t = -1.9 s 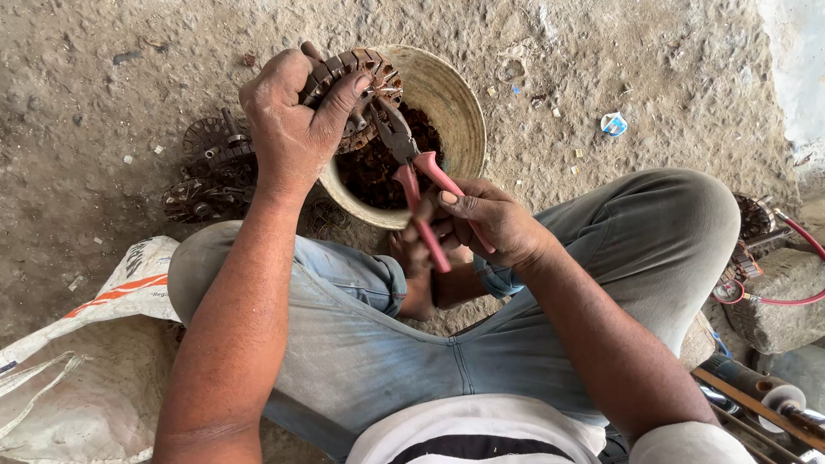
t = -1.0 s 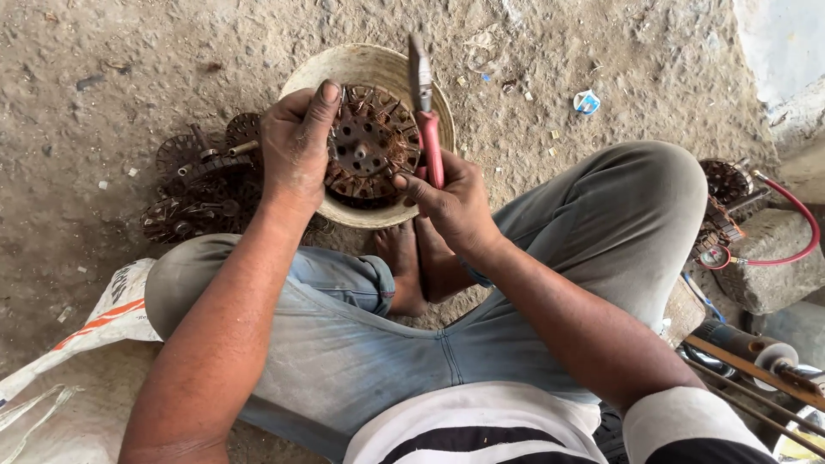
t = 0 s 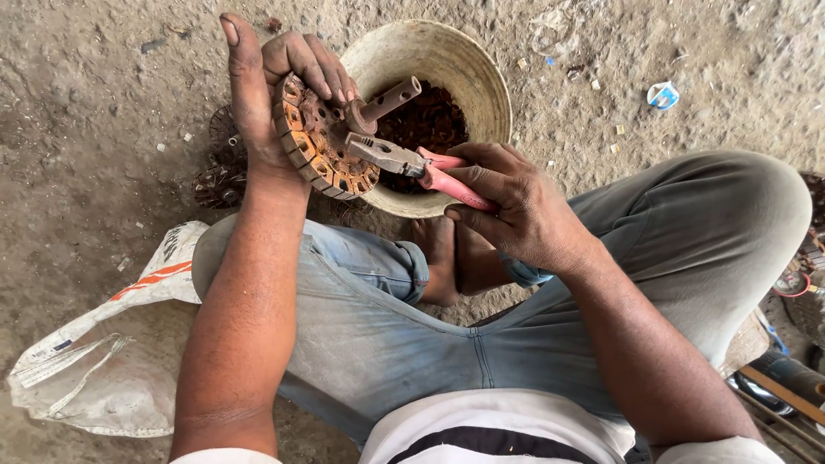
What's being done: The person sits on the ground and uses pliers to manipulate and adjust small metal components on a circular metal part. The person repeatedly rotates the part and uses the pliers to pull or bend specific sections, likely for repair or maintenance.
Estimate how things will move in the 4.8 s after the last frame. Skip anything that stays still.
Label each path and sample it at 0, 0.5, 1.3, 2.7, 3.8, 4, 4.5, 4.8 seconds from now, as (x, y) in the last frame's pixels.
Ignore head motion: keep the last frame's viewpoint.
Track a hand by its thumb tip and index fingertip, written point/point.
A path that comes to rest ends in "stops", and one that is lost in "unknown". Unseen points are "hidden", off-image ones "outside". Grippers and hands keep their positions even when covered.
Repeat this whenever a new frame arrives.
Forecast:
round slotted metal motor stator: (329, 135) (336, 136) (303, 117) (350, 90) (299, 83) (309, 81) (326, 102) (287, 136)
pliers with pink-red handles: (423, 168) (423, 175) (410, 179) (409, 155) (416, 191) (433, 161) (409, 158) (400, 177)
left hand: (217, 32)/(308, 98) (291, 45)/(324, 93) (191, 47)/(262, 80) (306, 29)/(301, 86) (245, 17)/(247, 55) (250, 12)/(260, 71) (252, 16)/(286, 73) (241, 29)/(297, 95)
right hand: (447, 217)/(425, 171) (456, 221)/(440, 169) (429, 225)/(421, 228) (446, 215)/(420, 177) (431, 243)/(423, 230) (443, 213)/(433, 201) (437, 227)/(419, 184) (435, 231)/(410, 188)

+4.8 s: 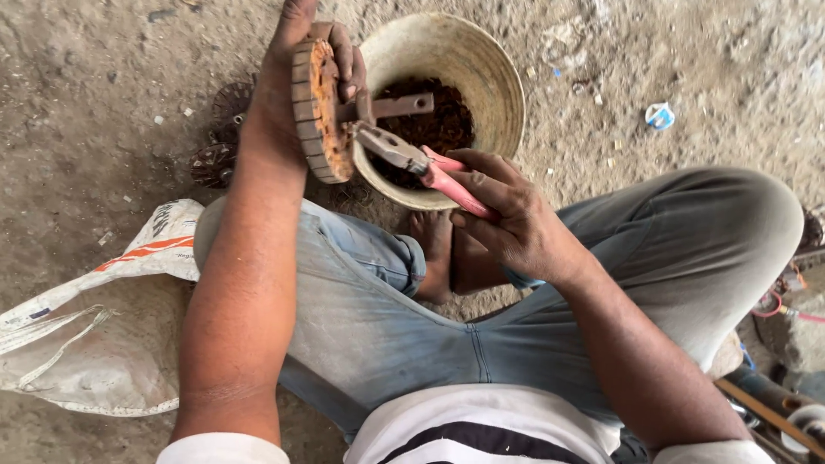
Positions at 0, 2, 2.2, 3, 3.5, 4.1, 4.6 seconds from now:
round slotted metal motor stator: (325, 111) hidden (354, 85) (336, 109) (356, 119) (364, 113) (366, 111)
pliers with pink-red handles: (427, 166) (442, 131) (461, 128) (431, 161) (433, 169) (433, 172) (434, 157)
right hand: (456, 223)/(437, 177) (459, 182)/(477, 163) (466, 182)/(478, 178) (466, 211)/(454, 164) (468, 222)/(450, 173) (463, 203)/(464, 171) (463, 184)/(479, 179)

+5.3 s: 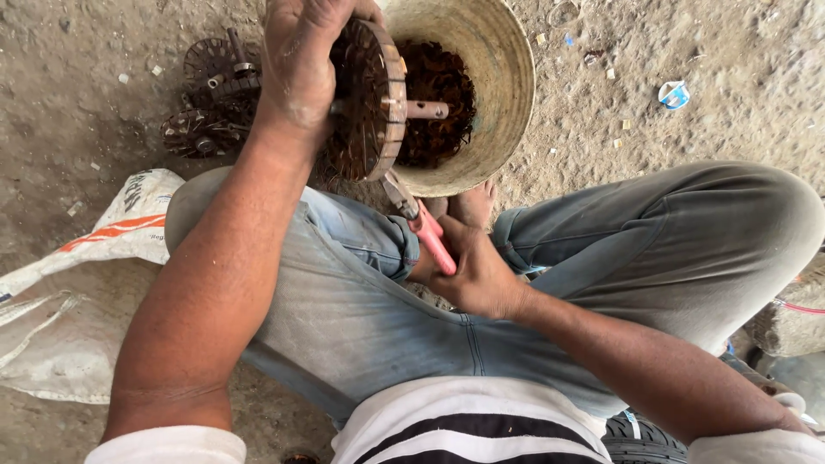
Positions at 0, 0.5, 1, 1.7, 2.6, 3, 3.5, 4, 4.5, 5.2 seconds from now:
round slotted metal motor stator: (370, 103) (294, 69) (312, 75) (364, 49) (374, 57) (311, 51) (344, 64) (357, 72) (350, 72) (352, 65)
pliers with pink-red handles: (415, 215) (439, 180) (454, 165) (441, 162) (436, 169) (424, 169) (422, 147) (427, 160) (403, 217) (401, 220)
left hand: (325, 3)/(365, 23) outside outside outside outside outside/(334, 3) outside/(352, 8) outside/(350, 19) outside outside
right hand: (432, 283)/(419, 234) (430, 303)/(434, 271) (432, 262)/(408, 244) (424, 263)/(381, 210) (425, 270)/(370, 218) (429, 252)/(404, 213) (433, 211)/(433, 173) (442, 225)/(439, 195) (403, 313)/(393, 283) (418, 338)/(402, 299)

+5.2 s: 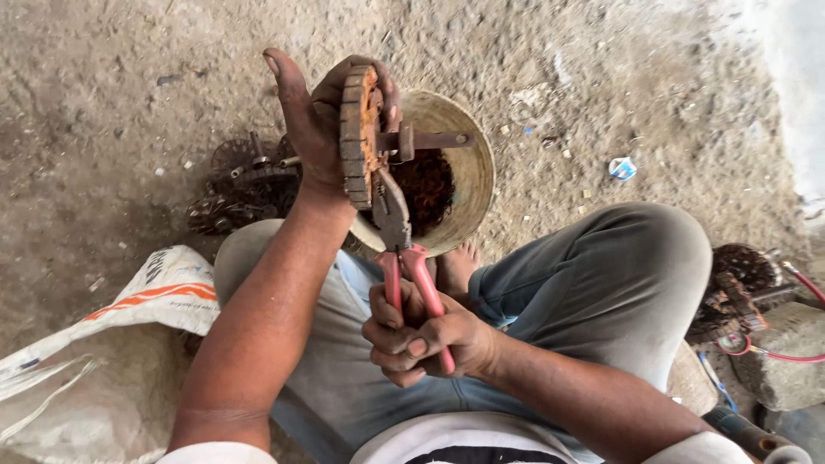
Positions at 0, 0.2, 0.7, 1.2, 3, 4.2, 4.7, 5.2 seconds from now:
round slotted metal motor stator: (362, 138) (349, 128) (353, 143) (347, 144) hidden (346, 154) (356, 167) (375, 158)
pliers with pink-red handles: (401, 251) (407, 215) (439, 185) (426, 184) (407, 247) (415, 204) (429, 206) (417, 246)
left hand: (267, 54)/(373, 76) (296, 54)/(342, 84) (321, 70)/(333, 99) (335, 61)/(357, 101) unknown
right hand: (419, 350)/(404, 320) (413, 279)/(403, 248) (453, 206)/(482, 192) (445, 226)/(447, 205) (408, 318)/(398, 288) (435, 251)/(426, 206) (447, 242)/(453, 206) (425, 301)/(423, 288)

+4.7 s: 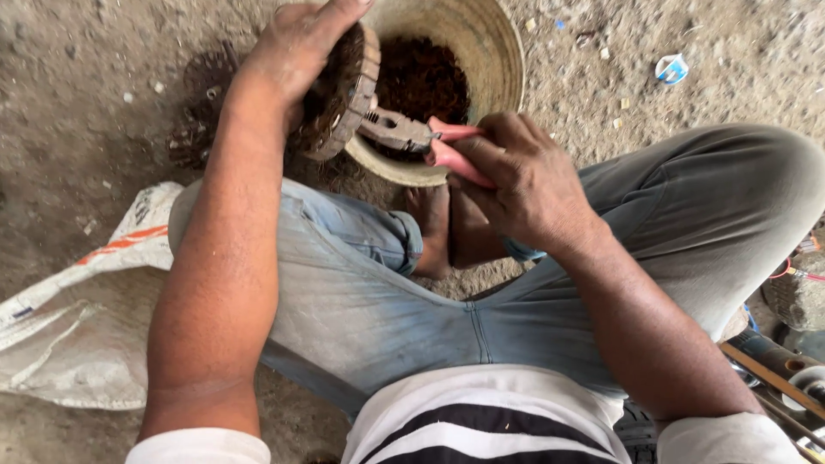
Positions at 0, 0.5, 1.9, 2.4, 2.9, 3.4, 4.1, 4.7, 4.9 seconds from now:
round slotted metal motor stator: (340, 93) (359, 80) (341, 90) (349, 84) (372, 77) (287, 57) (287, 51) (330, 50) (337, 50)
pliers with pink-red handles: (429, 139) (418, 186) (434, 135) (442, 135) (422, 191) (398, 167) (428, 131) (419, 144) (424, 145)
left hand: (359, 7)/outside outside/(319, 1) outside/(355, 42) (363, 43)/(360, 81) outside/(330, 18) outside outside outside outside
right hand: (452, 182)/(458, 138) (429, 249)/(427, 234) (465, 171)/(451, 140) (462, 166)/(488, 134) (429, 274)/(420, 258) (410, 228)/(400, 200) (443, 194)/(435, 149) (426, 205)/(414, 170) (428, 206)/(426, 191)

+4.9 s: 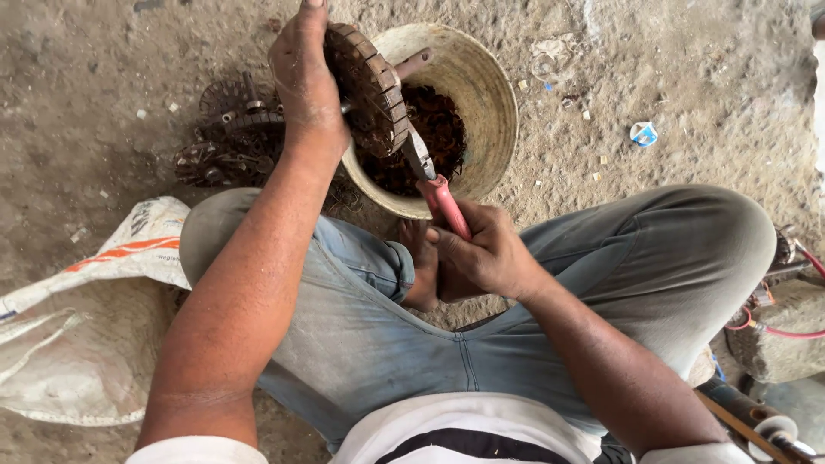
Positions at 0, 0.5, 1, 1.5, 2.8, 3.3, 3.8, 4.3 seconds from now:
round slotted metal motor stator: (366, 90) (403, 70) (365, 71) (339, 70) (394, 66) (386, 63) (390, 61) (384, 75)
pliers with pink-red handles: (431, 180) (466, 156) (455, 149) (436, 163) (437, 151) (443, 148) (447, 150) (435, 156)
left hand: (316, 7)/(335, 39) (395, 47)/(386, 33) (368, 31)/(337, 36) (328, 44)/(302, 46) (388, 36)/(350, 37) (383, 40)/(345, 40) (388, 42)/(354, 41) (391, 33)/(356, 47)
right hand: (431, 236)/(428, 222) (451, 208)/(454, 213) (450, 198)/(463, 204) (433, 212)/(432, 206) (469, 236)/(423, 200) (482, 196)/(445, 204) (485, 193)/(443, 192) (434, 201)/(437, 204)

